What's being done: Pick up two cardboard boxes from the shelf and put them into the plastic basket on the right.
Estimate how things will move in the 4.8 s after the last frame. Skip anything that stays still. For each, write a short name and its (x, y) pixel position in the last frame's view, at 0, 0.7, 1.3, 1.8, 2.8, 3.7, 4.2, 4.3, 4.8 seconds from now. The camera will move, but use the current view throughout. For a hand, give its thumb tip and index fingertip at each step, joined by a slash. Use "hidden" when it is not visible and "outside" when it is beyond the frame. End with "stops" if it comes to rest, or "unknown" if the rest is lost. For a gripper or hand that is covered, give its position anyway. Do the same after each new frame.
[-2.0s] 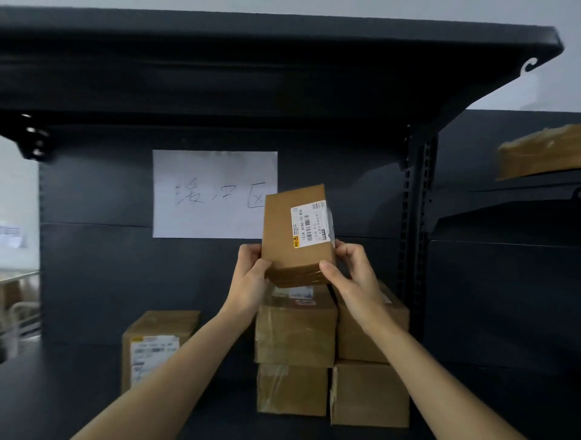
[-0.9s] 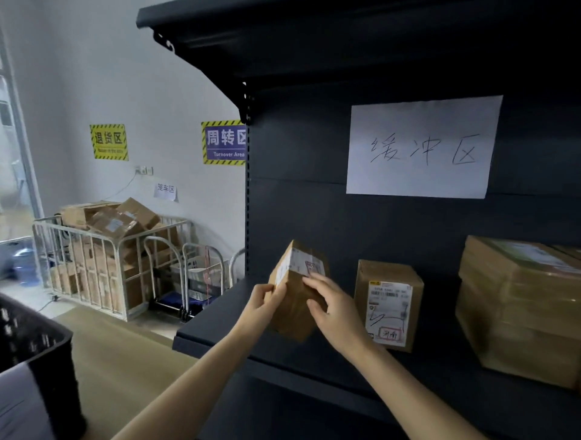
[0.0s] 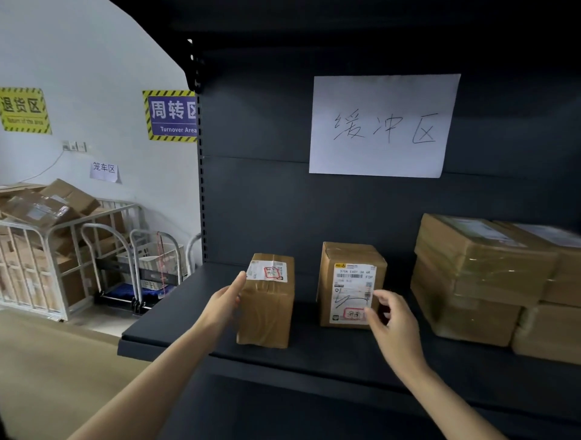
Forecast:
small narrow cardboard box with short label: (267, 299) (290, 293) (289, 275) (286, 275) (198, 280) outside outside outside outside
small cardboard box with scribbled white label: (351, 286) (346, 281) (347, 277) (343, 279) (264, 269) outside outside outside outside
left hand: (244, 271)/(252, 288) (288, 274)/(284, 278) (279, 310)/(270, 265) (285, 315)/(275, 280) (203, 320)/(194, 286) outside outside outside outside
right hand: (364, 309)/(371, 289) (357, 293)/(358, 276) (360, 285)/(357, 275) (352, 298)/(353, 290) (283, 277)/(277, 282) outside outside outside outside

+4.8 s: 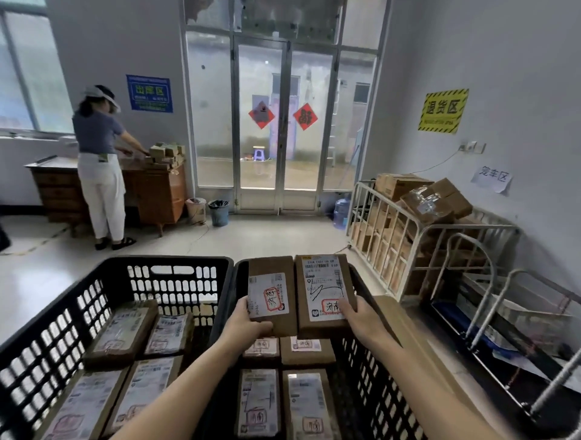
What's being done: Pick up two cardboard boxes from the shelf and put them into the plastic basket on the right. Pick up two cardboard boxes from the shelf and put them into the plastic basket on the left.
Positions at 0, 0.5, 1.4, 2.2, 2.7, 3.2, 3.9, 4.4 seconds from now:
small narrow cardboard box with short label: (271, 296) (261, 309) (258, 299) (259, 299) (259, 299) (259, 299) (259, 299) hidden
small cardboard box with scribbled white label: (324, 294) (300, 307) (296, 301) (297, 306) (297, 306) (297, 306) hidden hidden
left hand: (272, 326)/(261, 299) (261, 311)/(249, 300) (265, 309)/(259, 286) (269, 318)/(257, 287) (269, 345)/(264, 310) outside/(310, 390) unknown
right hand: (341, 296)/(340, 298) (312, 303)/(313, 305) (297, 319)/(294, 302) (308, 322)/(309, 293) (320, 366)/(327, 342) outside unknown

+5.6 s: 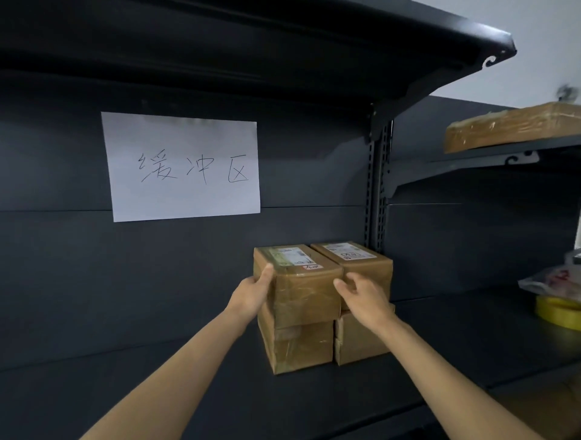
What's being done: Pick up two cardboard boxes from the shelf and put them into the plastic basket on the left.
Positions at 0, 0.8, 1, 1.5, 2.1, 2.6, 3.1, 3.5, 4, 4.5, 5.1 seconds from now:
larger cardboard box with scribbled yellow-white label: (298, 283) (220, 271) (195, 303) (171, 330) stops
medium cardboard box with yellow-white label: (297, 343) (297, 343) (297, 343) (297, 343) (297, 343) (288, 325) (277, 330) (268, 319) (257, 320) (242, 316) (246, 317)
left hand: (271, 261)/(269, 277) (207, 331)/(198, 300) (173, 371)/(161, 342) (143, 392)/(127, 380) (219, 362)/(204, 344) (280, 315)/(260, 312) (264, 313)/(253, 328) (255, 369)/(248, 354) (250, 371)/(237, 350) (150, 397)/(112, 374) (158, 395)/(141, 355)
right hand: (335, 278)/(345, 272) (243, 305)/(253, 290) (222, 350)/(230, 327) (201, 375)/(209, 354) (243, 333)/(247, 299) (303, 319)/(317, 296) (299, 317)/(302, 322) (292, 362)/(297, 329) (279, 360)/(286, 335) (254, 356)/(263, 329) (256, 361)/(263, 330)

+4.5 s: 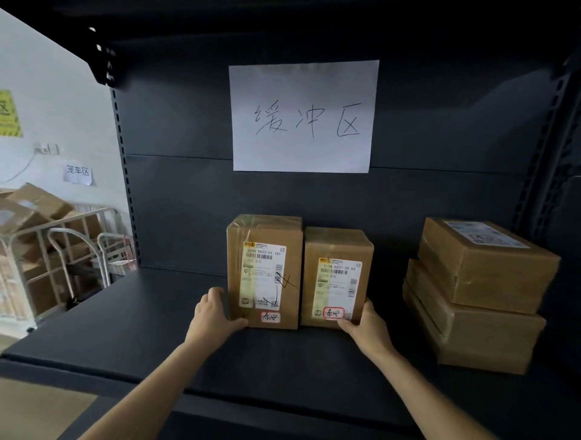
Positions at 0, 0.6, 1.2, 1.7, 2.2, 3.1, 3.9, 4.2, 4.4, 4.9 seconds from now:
larger cardboard box with scribbled yellow-white label: (264, 272) (268, 272) (274, 266) (209, 284) outside hidden hidden hidden hidden hidden
medium cardboard box with yellow-white label: (336, 278) (338, 278) (346, 274) (297, 284) (123, 315) hidden hidden hidden hidden hidden
left hand: (247, 322)/(223, 294) (253, 322)/(245, 287) (266, 318)/(257, 286) (205, 353)/(183, 307) outside unknown
right hand: (339, 319)/(353, 297) (341, 324)/(353, 297) (360, 310)/(364, 292) (311, 326)/(312, 304) (145, 366)/(154, 337) unknown

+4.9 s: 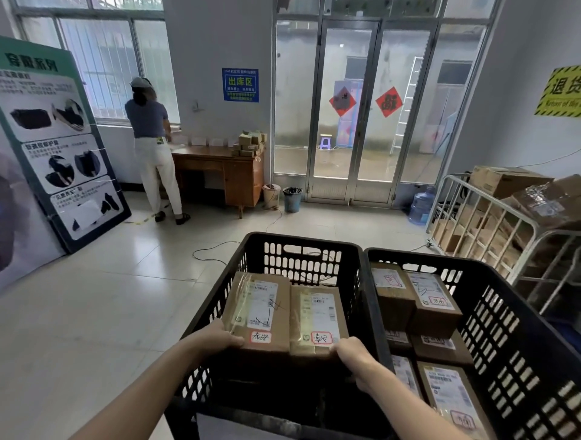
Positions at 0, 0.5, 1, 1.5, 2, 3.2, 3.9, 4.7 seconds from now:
larger cardboard box with scribbled yellow-white label: (257, 316) (251, 337) (253, 341) (241, 337) (241, 337) (246, 349) (274, 306) (272, 288)
medium cardboard box with yellow-white label: (318, 323) (310, 333) (312, 333) (314, 330) (321, 293) (313, 282) stops
left hand: (241, 349)/(238, 336) (248, 352)/(230, 300) (261, 320)/(245, 286) (314, 340)/(299, 326) (302, 303)/(301, 294) (244, 323)/(236, 312) (267, 278)/(265, 263) (267, 272)/(265, 259)
right hand: (334, 350)/(326, 349) (317, 351)/(336, 337) (322, 337)/(339, 332) (333, 348)/(333, 345) (338, 308)/(339, 302) (268, 339)/(266, 337) (292, 289)/(292, 281) (287, 281)/(285, 273)

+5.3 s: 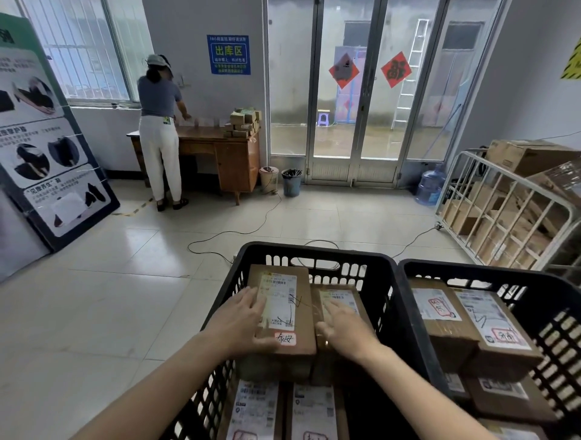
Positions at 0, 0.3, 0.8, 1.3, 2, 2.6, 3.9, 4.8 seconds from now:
left hand: (283, 341)/(267, 285) (279, 345)/(265, 309) (273, 344)/(266, 302) (289, 366)/(282, 313) outside/(355, 374) outside unknown
right hand: (314, 321)/(319, 308) (328, 355)/(331, 317) (336, 346)/(327, 310) (344, 388)/(348, 334) outside/(421, 395) unknown

